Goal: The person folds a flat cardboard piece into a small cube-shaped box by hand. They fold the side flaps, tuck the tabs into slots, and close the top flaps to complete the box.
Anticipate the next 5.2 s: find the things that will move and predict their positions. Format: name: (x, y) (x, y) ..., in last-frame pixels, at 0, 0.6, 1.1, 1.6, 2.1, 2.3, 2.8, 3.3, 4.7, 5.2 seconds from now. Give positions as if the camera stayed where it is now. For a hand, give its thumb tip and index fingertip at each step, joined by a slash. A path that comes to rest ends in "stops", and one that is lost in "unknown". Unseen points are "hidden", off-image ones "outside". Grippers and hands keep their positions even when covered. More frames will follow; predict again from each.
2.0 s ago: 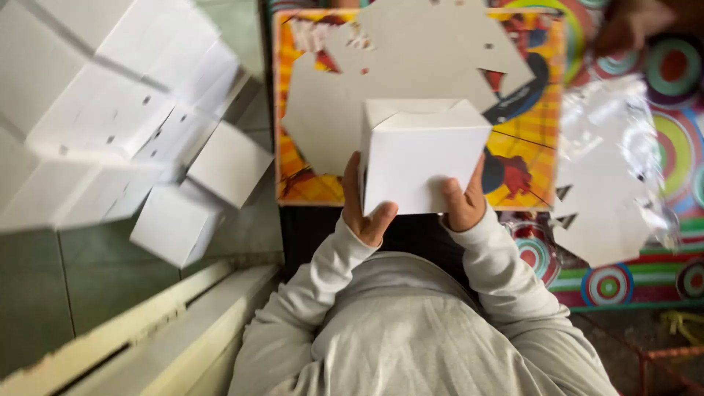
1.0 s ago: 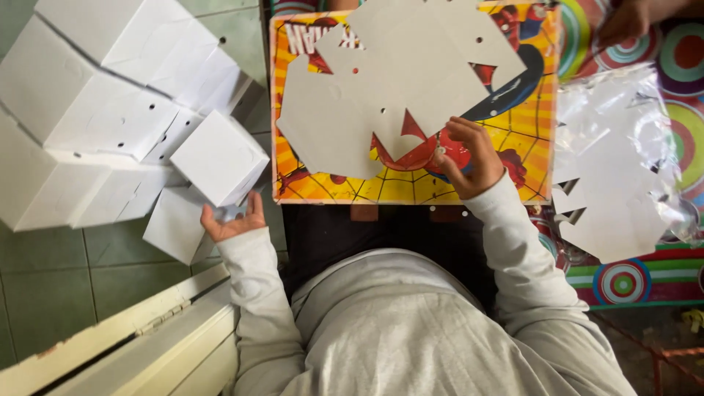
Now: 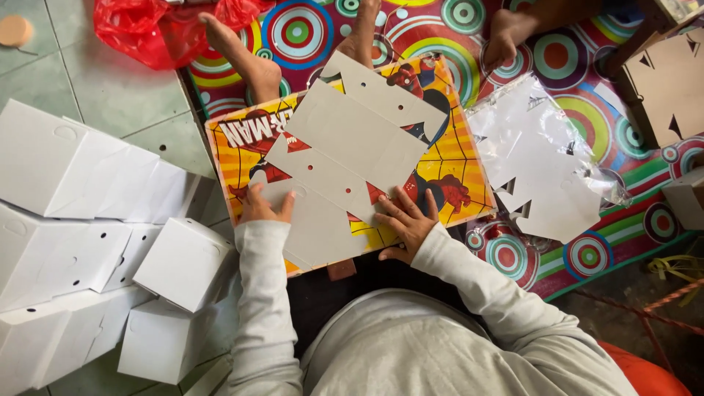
flat die-cut cardboard box blank: (343, 154) (342, 159) (345, 162) (343, 140) (341, 138) (349, 158) (357, 162) (359, 162) (356, 158) (313, 164)
left hand: (293, 197)/(262, 188) (295, 220)/(261, 208) (308, 226)/(283, 213) (238, 233)/(228, 218) (293, 230)/(282, 230) (316, 231)/(334, 231) (361, 247)/(359, 248) (365, 245)/(354, 250) (341, 237)/(309, 207) (327, 233)/(312, 245)
right hand: (379, 264)/(375, 214) (362, 247)/(365, 205) (348, 276)/(335, 259) (376, 210)/(358, 208) (405, 209)/(394, 211) (417, 217)/(414, 218) (396, 242)/(395, 237) (393, 236)/(405, 233) (399, 245)/(414, 213) (389, 242)/(393, 248)

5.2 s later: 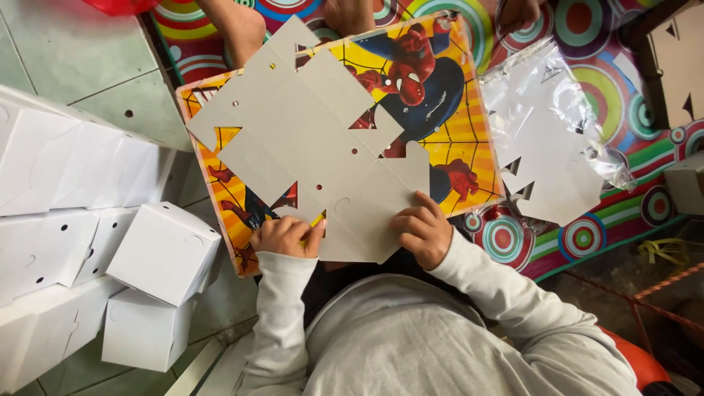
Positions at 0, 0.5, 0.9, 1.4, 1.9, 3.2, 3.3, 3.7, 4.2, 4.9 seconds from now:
flat die-cut cardboard box blank: (313, 148) (323, 130) (331, 133) (336, 157) (355, 156) (329, 138) (332, 141) (329, 137) (337, 135) (331, 127)
left hand: (328, 224)/(310, 235) (348, 220)/(340, 199) (357, 216)/(357, 193) (344, 234)/(360, 209) (353, 215)/(354, 194) (322, 192)/(307, 186) (317, 192)/(304, 181) (345, 222)/(353, 202) (371, 238)/(355, 200) (337, 205)/(299, 172)
right hand: (398, 238)/(400, 242) (428, 171)/(433, 180) (409, 220)/(406, 209) (449, 185)/(447, 188) (431, 248)/(424, 250) (370, 146)/(363, 152) (374, 204)/(377, 197) (384, 248)/(364, 194) (388, 234)/(374, 193) (386, 168)/(395, 121)

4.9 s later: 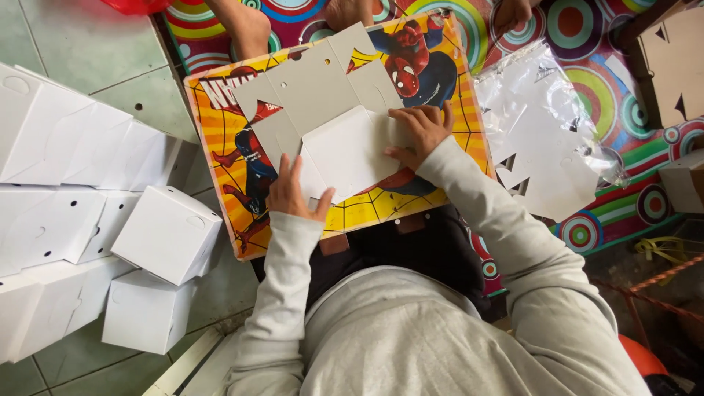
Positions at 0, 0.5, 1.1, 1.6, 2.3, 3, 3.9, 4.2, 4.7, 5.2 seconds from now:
flat die-cut cardboard box blank: (330, 116) (346, 157) (347, 148) (337, 130) (330, 129) (328, 128) (342, 157) (348, 172) (356, 184) (352, 170)
left hand: (335, 191)/(299, 157) (289, 199)/(301, 195) (313, 192)/(321, 190) (312, 177)/(303, 179) (304, 186)/(291, 176) (348, 208)/(337, 181) (239, 192)/(239, 169) (315, 187)/(338, 186) (329, 198)/(354, 205) (334, 195)/(353, 199)
right hand: (382, 156)/(391, 111) (416, 221)/(417, 220) (416, 164)/(419, 158) (375, 105)/(381, 71) (363, 207)/(348, 158) (382, 207)/(364, 168) (407, 180)/(426, 196) (420, 198)/(416, 208) (423, 209)/(409, 206) (418, 201)/(418, 201)

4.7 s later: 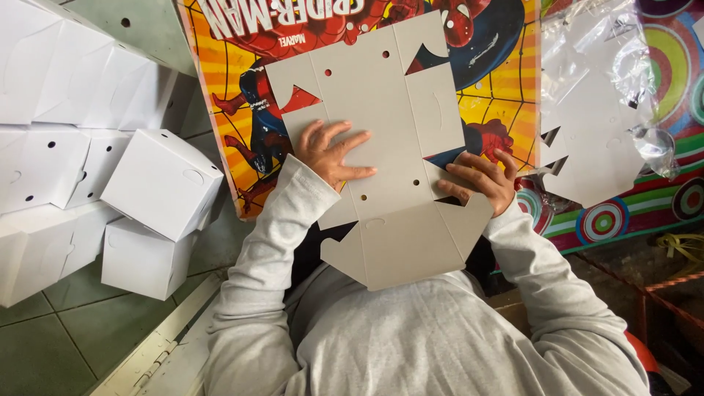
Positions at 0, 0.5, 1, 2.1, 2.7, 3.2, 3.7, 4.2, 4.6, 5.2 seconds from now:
flat die-cut cardboard box blank: (376, 148) (375, 134) (414, 44) (343, 109) (339, 109) (302, 181) (301, 152) (312, 123) (308, 131) (347, 93)
left hand: (342, 160)/(370, 172) (350, 160)/(371, 168) (290, 143)/(262, 58) (349, 183)/(351, 143) (394, 183)/(384, 154) (394, 188)/(389, 165) (379, 172)/(374, 154) (351, 153)/(353, 163) (365, 151)/(366, 141) (420, 163)/(452, 95)
right hand: (451, 188)/(435, 183) (448, 180)/(448, 180) (596, 6)/(584, 9) (381, 213)/(403, 132) (420, 202)/(401, 163) (440, 220)/(407, 189) (428, 184)/(414, 174) (413, 202)/(410, 160) (413, 176)/(413, 165) (433, 164)/(411, 128)

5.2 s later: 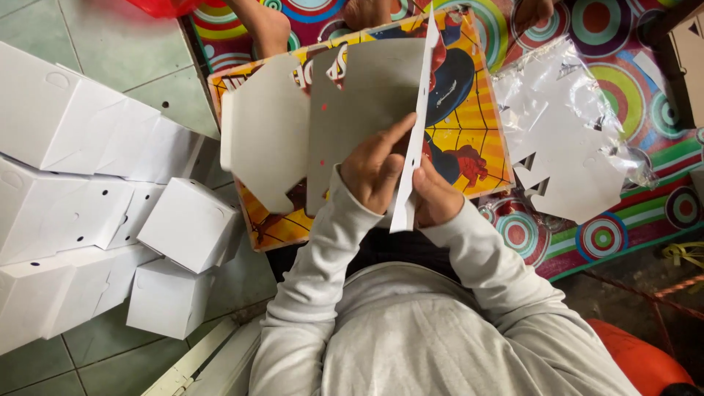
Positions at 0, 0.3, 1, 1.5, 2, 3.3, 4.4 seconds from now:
flat die-cut cardboard box blank: (341, 121) (351, 129) (356, 122) (356, 121) (356, 118) (348, 106) (348, 114)
left hand: (397, 159)/(416, 112) (402, 185)/(422, 158) (400, 192)/(404, 181) (426, 181)/(410, 151) (346, 154)/(352, 137) (367, 153)/(342, 155) (264, 142)/(223, 119)
right hand: (417, 173)/(396, 148) (442, 174)/(431, 164) (431, 182)/(444, 165) (434, 174)/(457, 144) (376, 217)/(372, 186) (384, 139)/(399, 107) (400, 147)/(399, 129)

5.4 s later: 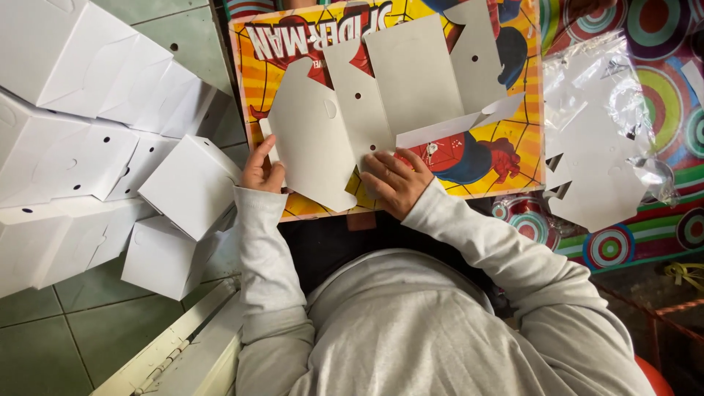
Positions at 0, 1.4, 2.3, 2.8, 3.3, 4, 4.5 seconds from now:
flat die-cut cardboard box blank: (380, 99) (373, 100) (377, 92) (385, 85) (396, 118) (336, 142) (342, 140)
left hand: (274, 166)/(271, 137) (294, 172)/(277, 143) (337, 183)/(294, 140) (320, 167)/(267, 128) (353, 206)/(345, 194) (468, 254)/(449, 239) (372, 182)/(376, 165)
right hand: (374, 187)/(361, 173) (368, 184)/(354, 181) (333, 172)/(333, 107) (342, 169)/(341, 124) (479, 144)/(486, 123) (389, 236)/(377, 210) (414, 222)/(411, 182)

